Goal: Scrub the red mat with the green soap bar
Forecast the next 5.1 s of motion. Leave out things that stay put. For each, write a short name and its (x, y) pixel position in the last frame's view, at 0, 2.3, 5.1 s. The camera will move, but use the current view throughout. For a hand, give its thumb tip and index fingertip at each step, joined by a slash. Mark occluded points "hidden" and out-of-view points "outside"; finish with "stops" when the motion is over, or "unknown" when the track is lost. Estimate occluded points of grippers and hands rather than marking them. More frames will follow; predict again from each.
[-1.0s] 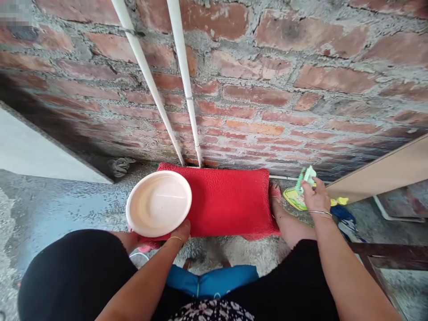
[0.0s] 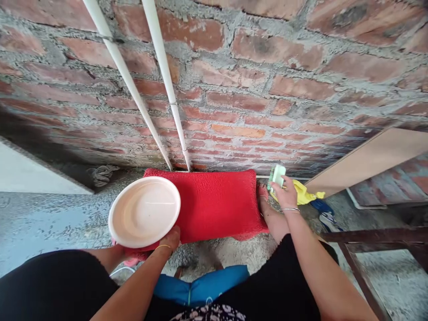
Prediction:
light green scrub brush: (277, 177) (202, 196) (256, 198)
left hand: (175, 241)/(175, 234) (178, 234)/(181, 224) (176, 240)/(175, 234)
right hand: (271, 180)/(281, 175) (209, 201)/(203, 193) (264, 205)/(256, 194)

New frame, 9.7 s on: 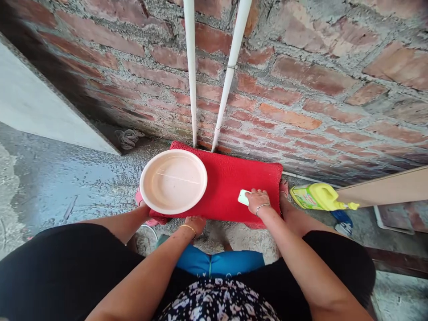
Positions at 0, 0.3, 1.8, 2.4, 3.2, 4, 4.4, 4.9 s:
light green scrub brush: (245, 198) (217, 194) (289, 196) (255, 181) (244, 174) (286, 199) (283, 209) (236, 206)
left hand: (201, 231)/(204, 224) (203, 230)/(205, 223) (208, 216)/(211, 194) (207, 216)/(211, 195) (206, 214)/(211, 194) (203, 210)/(210, 193) (204, 212)/(210, 193) (207, 217)/(212, 194)
right hand: (251, 201)/(247, 196) (225, 201)/(220, 193) (292, 200)/(287, 194) (261, 187)/(253, 179) (249, 182)/(245, 172) (283, 194)/(285, 195) (282, 205)/(283, 206) (239, 217)/(236, 203)

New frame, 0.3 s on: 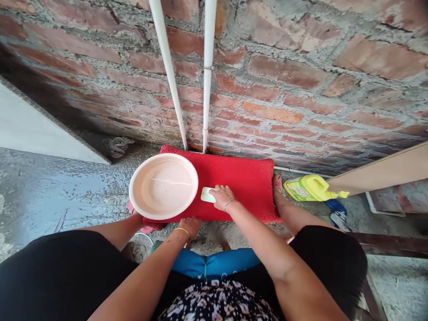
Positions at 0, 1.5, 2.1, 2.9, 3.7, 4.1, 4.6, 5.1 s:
light green scrub brush: (209, 195) (280, 190) (246, 178) (236, 173) (279, 194) (277, 204) (229, 205) (250, 200)
left hand: (197, 233)/(200, 225) (203, 218)/(204, 196) (202, 218)/(205, 196) (200, 216)/(205, 195) (197, 213)/(204, 195) (198, 214)/(203, 194) (202, 219)/(205, 195) (203, 219)/(205, 195)
right hand: (217, 201)/(213, 193) (283, 195)/(279, 189) (252, 184)/(245, 177) (241, 180)/(236, 171) (275, 189)/(277, 190) (275, 200)/(277, 201) (233, 216)/(229, 202) (255, 208)/(251, 198)

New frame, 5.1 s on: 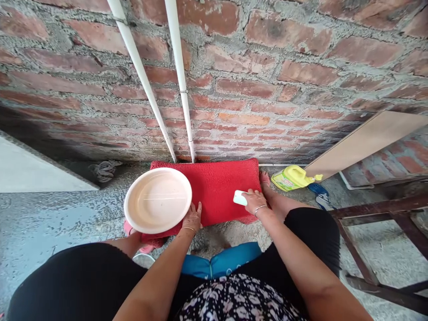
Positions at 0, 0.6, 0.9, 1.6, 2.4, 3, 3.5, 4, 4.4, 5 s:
light green scrub brush: (241, 198) (249, 198) (244, 207) (256, 204) (244, 186) (247, 203) (230, 224) (231, 228) (262, 189) (235, 219)
left hand: (201, 226)/(200, 202) (200, 225)/(200, 202) (200, 225)/(200, 202) (200, 225)/(200, 202) (199, 225)/(200, 202) (196, 224)/(198, 202) (233, 242)/(227, 210) (225, 242)/(225, 217) (223, 224)/(215, 199) (203, 235)/(202, 222)
right hand: (247, 204)/(242, 196) (256, 205)/(250, 196) (251, 213)/(244, 205) (263, 210)/(258, 202) (248, 193)/(247, 185) (253, 213)/(249, 203) (241, 234)/(231, 222) (241, 235)/(232, 224) (257, 192)/(259, 193) (247, 230)/(236, 219)

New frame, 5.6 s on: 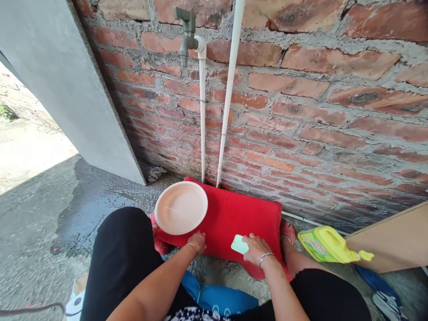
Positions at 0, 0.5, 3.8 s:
light green scrub brush: (241, 244) (238, 249) (252, 210)
right hand: (249, 258)/(243, 243) (245, 261)/(241, 248) (257, 218)/(253, 209)

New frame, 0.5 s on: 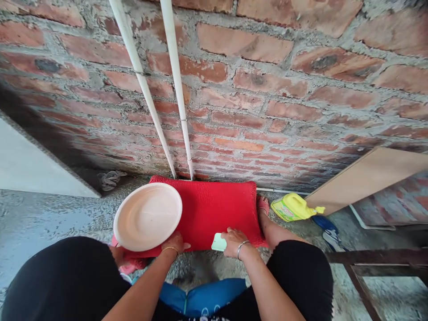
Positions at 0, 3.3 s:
light green scrub brush: (220, 243) (229, 198)
right hand: (228, 253)/(223, 240) (235, 204)/(230, 196)

